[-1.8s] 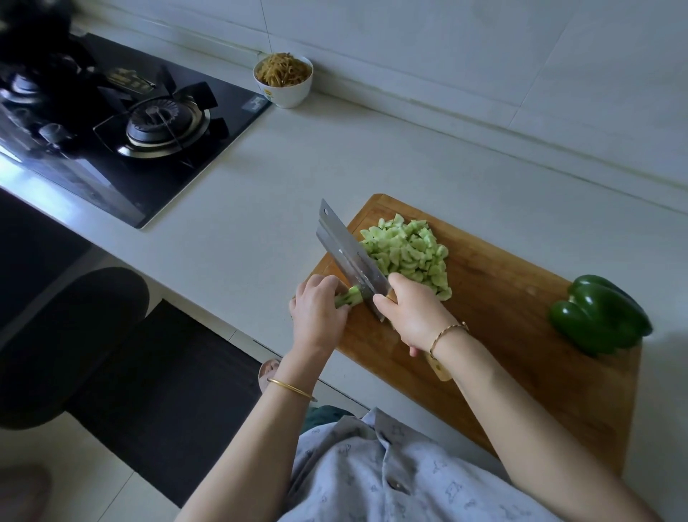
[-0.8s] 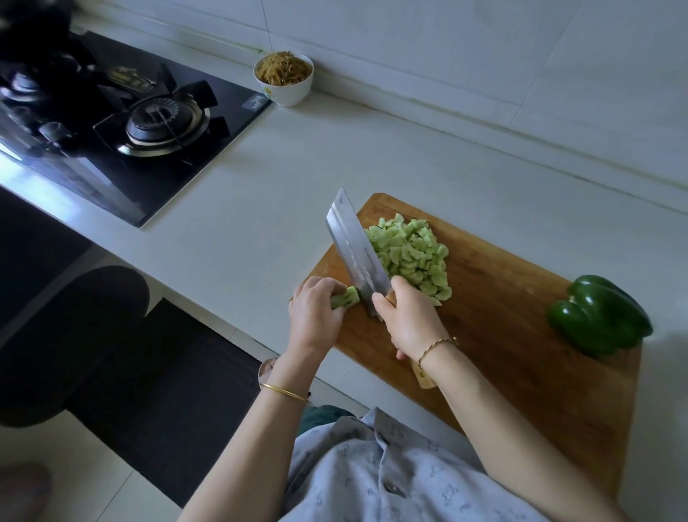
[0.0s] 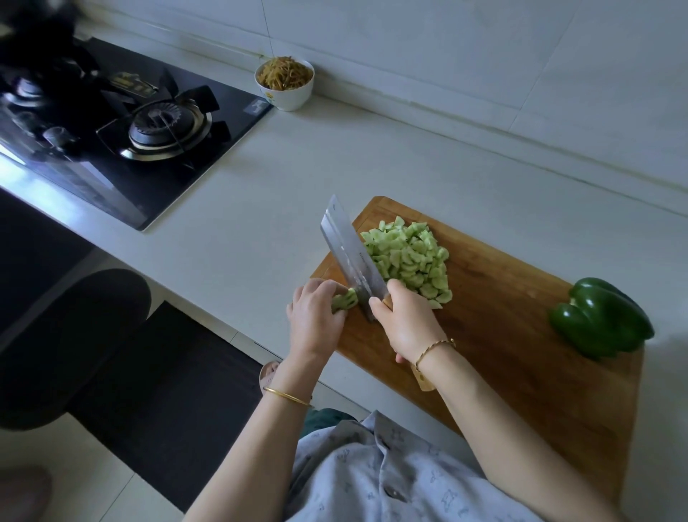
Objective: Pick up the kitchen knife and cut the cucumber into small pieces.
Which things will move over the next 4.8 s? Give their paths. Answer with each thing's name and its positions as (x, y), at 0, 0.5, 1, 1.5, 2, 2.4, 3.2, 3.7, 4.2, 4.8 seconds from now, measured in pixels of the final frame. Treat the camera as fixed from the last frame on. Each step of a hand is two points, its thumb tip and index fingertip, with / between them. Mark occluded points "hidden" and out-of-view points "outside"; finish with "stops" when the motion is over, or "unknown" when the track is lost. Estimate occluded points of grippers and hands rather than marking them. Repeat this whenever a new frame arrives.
right hand: (373, 293)/(382, 303) (381, 288)/(387, 296) (379, 285)/(390, 301) (374, 289)/(381, 296) (380, 284)/(386, 295) (377, 288)/(383, 289) (378, 288)/(383, 292) (377, 285)/(385, 292) (376, 289)/(382, 295) (376, 285)/(389, 300)

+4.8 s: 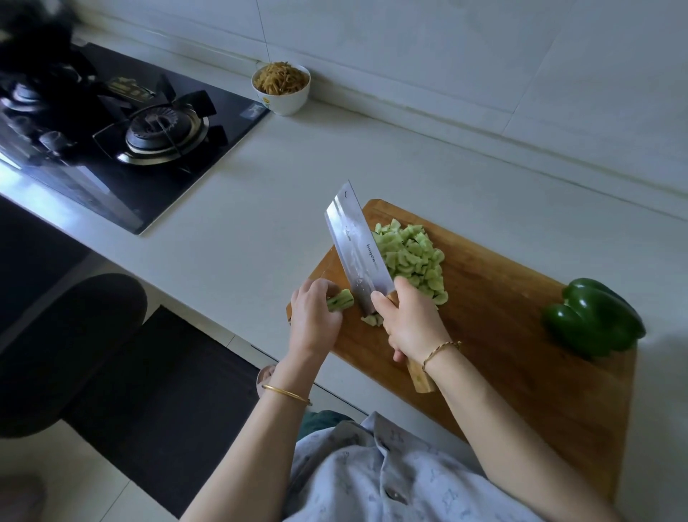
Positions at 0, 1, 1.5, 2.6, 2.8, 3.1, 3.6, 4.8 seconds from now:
steel cleaver with wooden handle: (360, 254) (358, 260) (353, 266) (361, 253) (358, 255) (355, 264) (358, 254) (347, 263)
right hand: (373, 287)/(385, 301) (371, 290)/(379, 300) (366, 294)/(374, 302) (372, 282)/(380, 294) (371, 287)/(381, 298) (367, 293)/(372, 298) (370, 284)/(380, 300) (361, 294)/(370, 304)

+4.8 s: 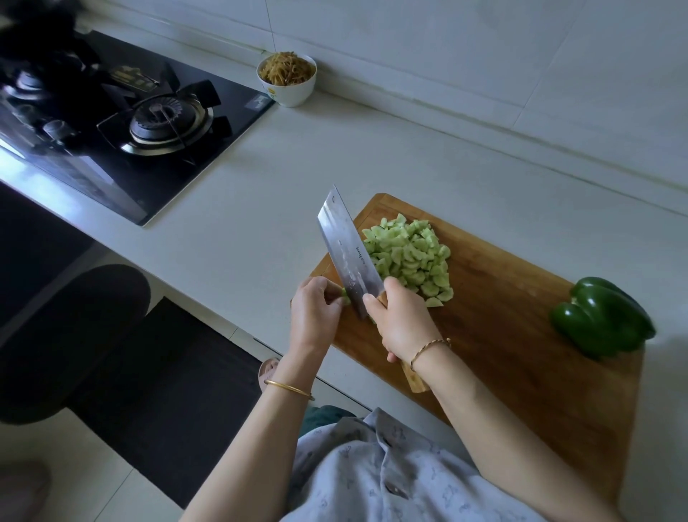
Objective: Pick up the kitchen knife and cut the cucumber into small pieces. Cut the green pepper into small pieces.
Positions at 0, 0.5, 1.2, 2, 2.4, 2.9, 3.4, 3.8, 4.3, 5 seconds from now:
steel cleaver with wooden handle: (353, 257) (352, 251) (356, 255) (412, 229) (400, 226) (437, 245) (436, 250) (467, 243) (535, 240) outside
green bell pepper half: (582, 329) (582, 329) (582, 329) (582, 329) (582, 329) (582, 329) (582, 329) (582, 329) (582, 329) (619, 332)
left hand: (339, 298)/(342, 296) (340, 299)/(342, 296) (339, 297)/(340, 296) (346, 211)/(347, 194) (470, 255)/(468, 244) (446, 255)/(436, 251) (417, 258)/(414, 248) (408, 255)/(402, 250) (457, 250)/(459, 236) (636, 355)/(616, 283)
right hand: (366, 289)/(374, 300) (366, 284)/(375, 299) (367, 286)/(375, 299) (442, 294)/(456, 266) (447, 300)/(460, 277) (454, 304)/(468, 288) (466, 309)/(475, 293) (491, 309)/(502, 295) (524, 317)/(552, 309) outside

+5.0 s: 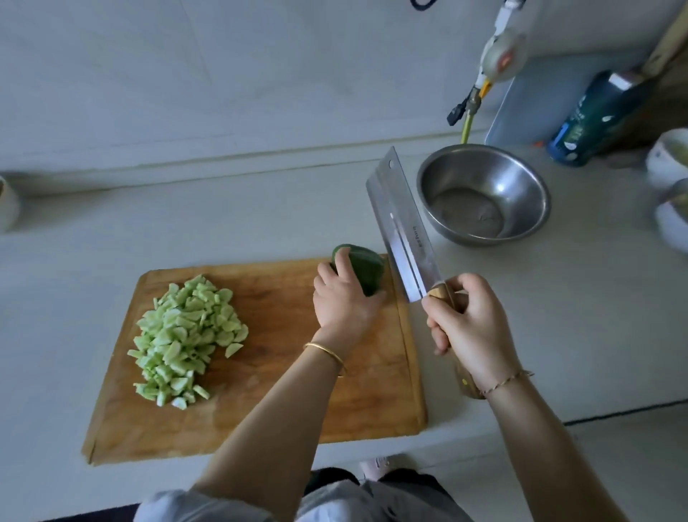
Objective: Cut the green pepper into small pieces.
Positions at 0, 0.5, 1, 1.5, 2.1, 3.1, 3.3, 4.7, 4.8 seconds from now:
steel cleaver with wooden handle: (406, 235) (372, 232) (348, 267) (343, 269) (336, 288) (319, 289) (314, 304) (305, 303) (300, 303)
green bell pepper half: (360, 267) (330, 301) (340, 310) (319, 310) (314, 315) (297, 333) (295, 332) (294, 324) (293, 325)
green bell pepper half: (368, 282) (350, 280) (356, 297) (362, 281) stops
left hand: (383, 292)/(345, 249) (323, 273)/(332, 290) (314, 278)/(299, 304) (326, 308)/(308, 282) (323, 311)/(289, 297) (303, 332)/(276, 325) (300, 328)/(273, 329) (297, 322)/(269, 325) (298, 322)/(274, 326)
right hand: (426, 299)/(438, 298) (403, 286)/(416, 286) (378, 304)/(390, 301) (375, 296)/(383, 299) (366, 312)/(387, 320) (349, 316)/(368, 328) (343, 332)/(365, 342) (333, 329)/(340, 331) (329, 330)/(338, 332)

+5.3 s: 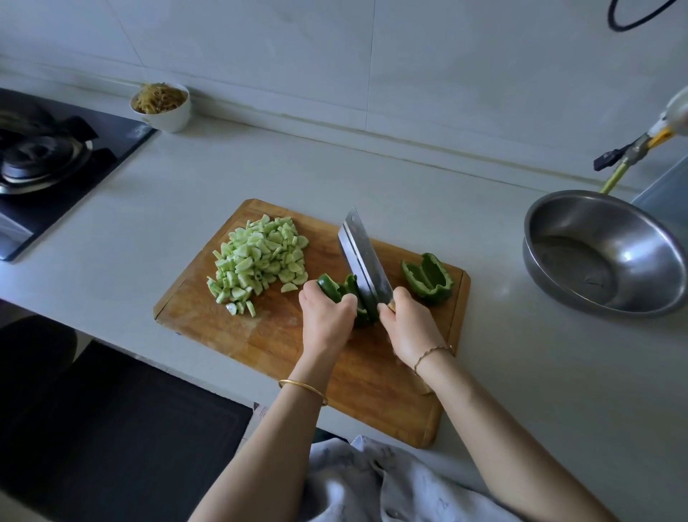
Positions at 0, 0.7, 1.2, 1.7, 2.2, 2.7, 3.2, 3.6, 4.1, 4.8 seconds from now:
steel cleaver with wooden handle: (368, 268) (374, 258) (371, 275) (360, 272) (353, 269) (372, 272) (376, 262) (366, 270) (351, 272) (366, 278)
left hand: (347, 297)/(330, 288) (349, 297)/(331, 285) (343, 288)/(331, 283) (347, 293)/(329, 283) (348, 295)/(334, 284) (341, 302)/(324, 284) (339, 294)/(325, 287) (343, 294)/(326, 285) (338, 297)/(325, 279) (333, 304)/(327, 286)
right hand: (379, 300)/(387, 311) (389, 293)/(399, 308) (389, 307)/(393, 314) (376, 310)/(386, 320) (370, 306)/(377, 313) (387, 301)/(391, 312) (395, 295)/(407, 314) (380, 309)/(388, 321) (365, 308)/(373, 314) (383, 307)/(387, 319)

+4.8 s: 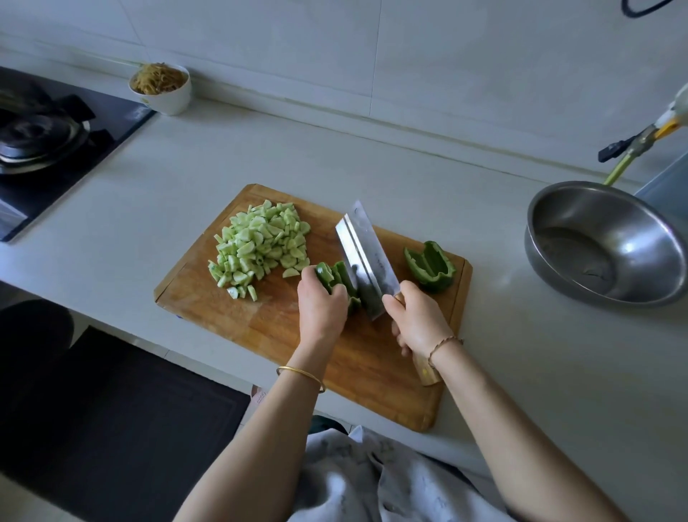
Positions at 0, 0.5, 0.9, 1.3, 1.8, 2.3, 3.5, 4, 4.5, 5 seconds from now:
steel cleaver with wooden handle: (369, 264) (374, 253) (365, 259) (361, 257) (365, 259) (366, 254) (356, 250) (356, 256) (357, 260) (351, 259)
left hand: (335, 289)/(329, 272) (340, 279)/(326, 267) (337, 281)/(321, 267) (332, 284)/(317, 266) (330, 284)/(316, 267) (329, 285)/(315, 267) (330, 283)/(318, 270) (327, 287)/(316, 268) (328, 289)/(317, 270) (328, 293)/(321, 269)
right hand: (386, 293)/(389, 305) (390, 288)/(404, 307) (378, 297)/(389, 311) (374, 297)/(384, 308) (377, 301)/(388, 315) (379, 293)/(390, 308) (369, 292)/(379, 302) (366, 295)/(373, 302) (368, 300)/(376, 308) (364, 296)/(371, 302)

